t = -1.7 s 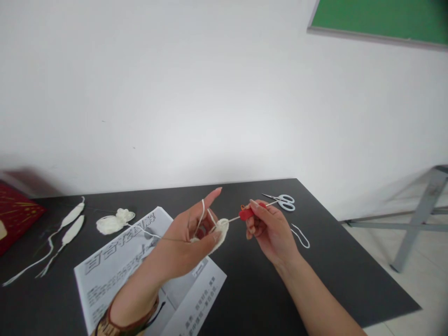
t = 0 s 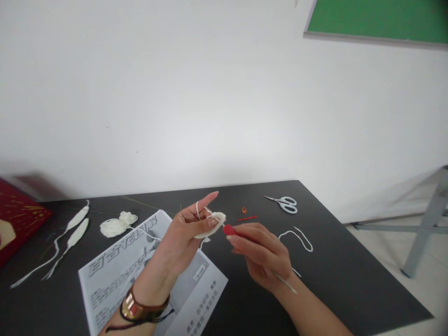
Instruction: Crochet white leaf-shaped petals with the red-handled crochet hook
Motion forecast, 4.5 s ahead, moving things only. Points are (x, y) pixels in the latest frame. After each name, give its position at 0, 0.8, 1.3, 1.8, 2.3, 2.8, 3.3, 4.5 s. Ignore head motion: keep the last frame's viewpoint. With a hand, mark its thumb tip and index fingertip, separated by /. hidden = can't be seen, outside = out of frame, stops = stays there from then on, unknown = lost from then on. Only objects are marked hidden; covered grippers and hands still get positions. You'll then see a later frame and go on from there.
red-handled crochet hook: (242, 242) (260, 225) (266, 232) (267, 240) (269, 239) (266, 230) (247, 215) (241, 230)
white crocheted petal with wire: (213, 224) (210, 241) (214, 258) (215, 263) (217, 273) (218, 274) (222, 236) (219, 261)
left hand: (219, 218)/(216, 194) (219, 236)/(224, 206) (218, 260)/(233, 228) (217, 263)/(236, 235) (220, 275)/(237, 248) (223, 276)/(237, 250) (232, 235)/(234, 215) (217, 251)/(218, 250)
right hand: (241, 251)/(230, 242) (264, 225)/(256, 223) (271, 234)/(261, 234) (271, 246)/(262, 243) (273, 239)/(263, 240) (268, 225)/(263, 231) (248, 207)/(243, 213) (238, 218)/(238, 228)

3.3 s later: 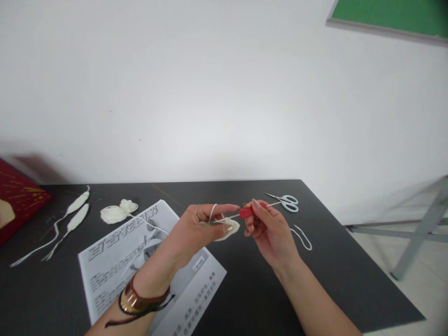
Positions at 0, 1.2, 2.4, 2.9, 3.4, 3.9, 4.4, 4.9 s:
red-handled crochet hook: (252, 210) (244, 224) (258, 207) (250, 206) (244, 232) (262, 217) (271, 216) (271, 221)
white crocheted petal with wire: (225, 230) (221, 254) (220, 213) (213, 215) (210, 212) (210, 213) (206, 216) (205, 219)
left hand: (236, 229)/(238, 209) (219, 243)/(219, 243) (238, 217)/(220, 182) (230, 210)/(200, 180) (228, 209)/(198, 183) (225, 219)/(210, 180) (222, 226)/(211, 176) (222, 232)/(211, 174)
right hand: (253, 202)/(248, 208) (242, 213)/(241, 223) (259, 197)/(254, 206) (253, 200)/(247, 204) (241, 233)/(235, 221) (262, 217)/(255, 214) (275, 216)/(269, 216) (276, 222)/(268, 221)

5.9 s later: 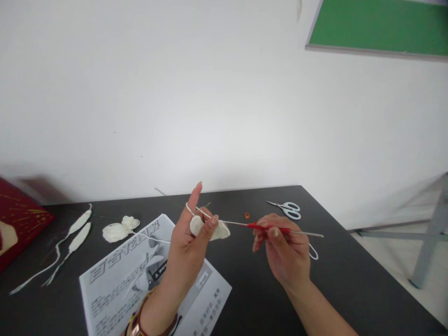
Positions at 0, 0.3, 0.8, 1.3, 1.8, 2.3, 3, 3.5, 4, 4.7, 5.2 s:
red-handled crochet hook: (269, 229) (268, 227) (267, 227) (259, 234) (261, 231) (273, 228) (277, 238) (277, 242) (274, 240) (250, 219) (251, 218)
white crocheted petal with wire: (211, 229) (213, 228) (214, 230) (216, 229) (215, 235) (214, 240) (208, 251) (206, 259) (206, 266) (220, 235) (221, 236)
left hand: (215, 215)/(198, 185) (216, 219)/(197, 187) (227, 224)/(200, 186) (229, 222)/(192, 189) (224, 227)/(209, 190) (222, 235)/(209, 189) (217, 251)/(218, 197) (213, 264)/(225, 207) (213, 274)/(230, 215) (231, 231)/(217, 192) (231, 234)/(217, 193)
right hand: (271, 228)/(265, 226) (273, 227)/(266, 225) (271, 224)/(264, 224) (255, 232)/(249, 226) (261, 234)/(255, 230) (280, 229)/(271, 229) (282, 238)/(272, 238) (284, 245)/(273, 245) (282, 239)/(273, 243) (253, 212)/(247, 216) (255, 210)/(248, 216)

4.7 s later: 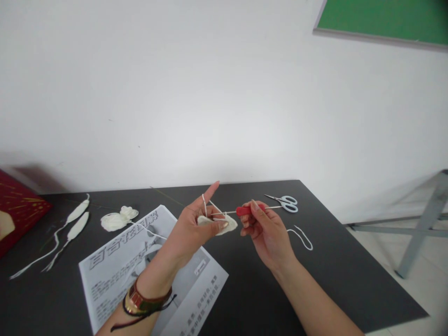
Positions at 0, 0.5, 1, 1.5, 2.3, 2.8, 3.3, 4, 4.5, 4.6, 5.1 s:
red-handled crochet hook: (249, 210) (250, 209) (259, 214) (253, 209) (253, 216) (262, 218) (270, 223) (255, 249) (243, 248) (244, 244) (250, 230)
white crocheted petal with wire: (218, 225) (220, 225) (222, 235) (221, 231) (217, 228) (221, 245) (222, 250) (221, 234) (215, 217) (217, 216) (222, 219)
left hand: (230, 221)/(217, 183) (230, 223)/(216, 183) (234, 233)/(221, 195) (231, 229)/(218, 189) (226, 225)/(218, 193) (232, 242)/(229, 204) (234, 247)/(231, 209) (227, 228)/(220, 202) (223, 212)/(213, 194) (224, 212)/(212, 191) (229, 212)/(216, 186)
right hand: (253, 202)/(246, 207) (254, 201)/(247, 207) (261, 205)/(257, 212) (257, 202)/(250, 208) (255, 216)/(248, 215) (267, 209)/(262, 218) (274, 217)/(266, 225) (246, 249)/(241, 249) (234, 248)/(229, 242) (236, 246)/(230, 239) (247, 234)/(240, 229)

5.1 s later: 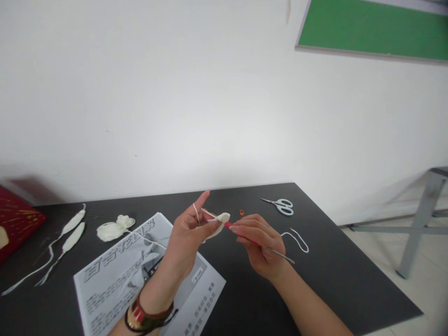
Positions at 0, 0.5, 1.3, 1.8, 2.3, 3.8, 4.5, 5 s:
red-handled crochet hook: (242, 234) (241, 238) (242, 234) (238, 243) (248, 246) (247, 212) (247, 213) (249, 216)
white crocheted petal with wire: (217, 225) (215, 226) (216, 225) (215, 221) (215, 226) (217, 223) (220, 227) (225, 233)
left hand: (223, 218)/(211, 193) (219, 220)/(213, 192) (220, 218)/(204, 187) (220, 219)/(218, 211) (222, 222)/(215, 198) (225, 221)/(221, 197) (226, 223)/(220, 196) (231, 229)/(225, 198)
right hand: (240, 238)/(232, 233) (242, 242)/(232, 238) (243, 237)/(233, 234) (234, 247)/(226, 240) (243, 245)/(235, 242) (249, 204)/(244, 211) (245, 212)/(245, 210) (236, 220)/(237, 215)

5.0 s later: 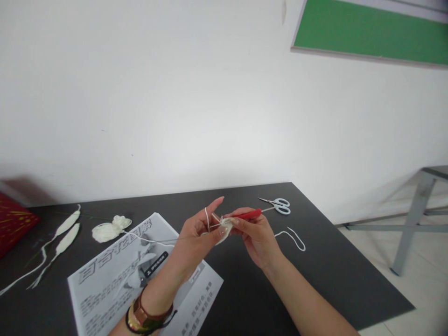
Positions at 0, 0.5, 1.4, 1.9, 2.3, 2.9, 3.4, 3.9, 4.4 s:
red-handled crochet hook: (246, 215) (246, 221) (249, 220) (253, 217) (254, 219) (255, 219) (247, 214) (254, 213) (253, 217)
white crocheted petal with wire: (223, 231) (223, 257) (217, 250) (217, 242) (218, 244) (216, 241) (221, 236) (221, 223) (214, 226)
left hand: (228, 228)/(223, 197) (206, 234)/(196, 251) (228, 231)/(230, 212) (223, 225)/(224, 204) (221, 224)/(227, 206) (225, 228)/(222, 202) (226, 226)/(223, 198) (228, 225)/(209, 196) (225, 220)/(204, 194)
right hand: (233, 218)/(234, 214) (237, 231)/(237, 226) (230, 238)/(234, 230) (234, 230)/(238, 223) (237, 232)/(242, 224) (234, 232)/(238, 227) (237, 219)/(240, 215) (240, 215)/(243, 211) (242, 216)/(241, 214)

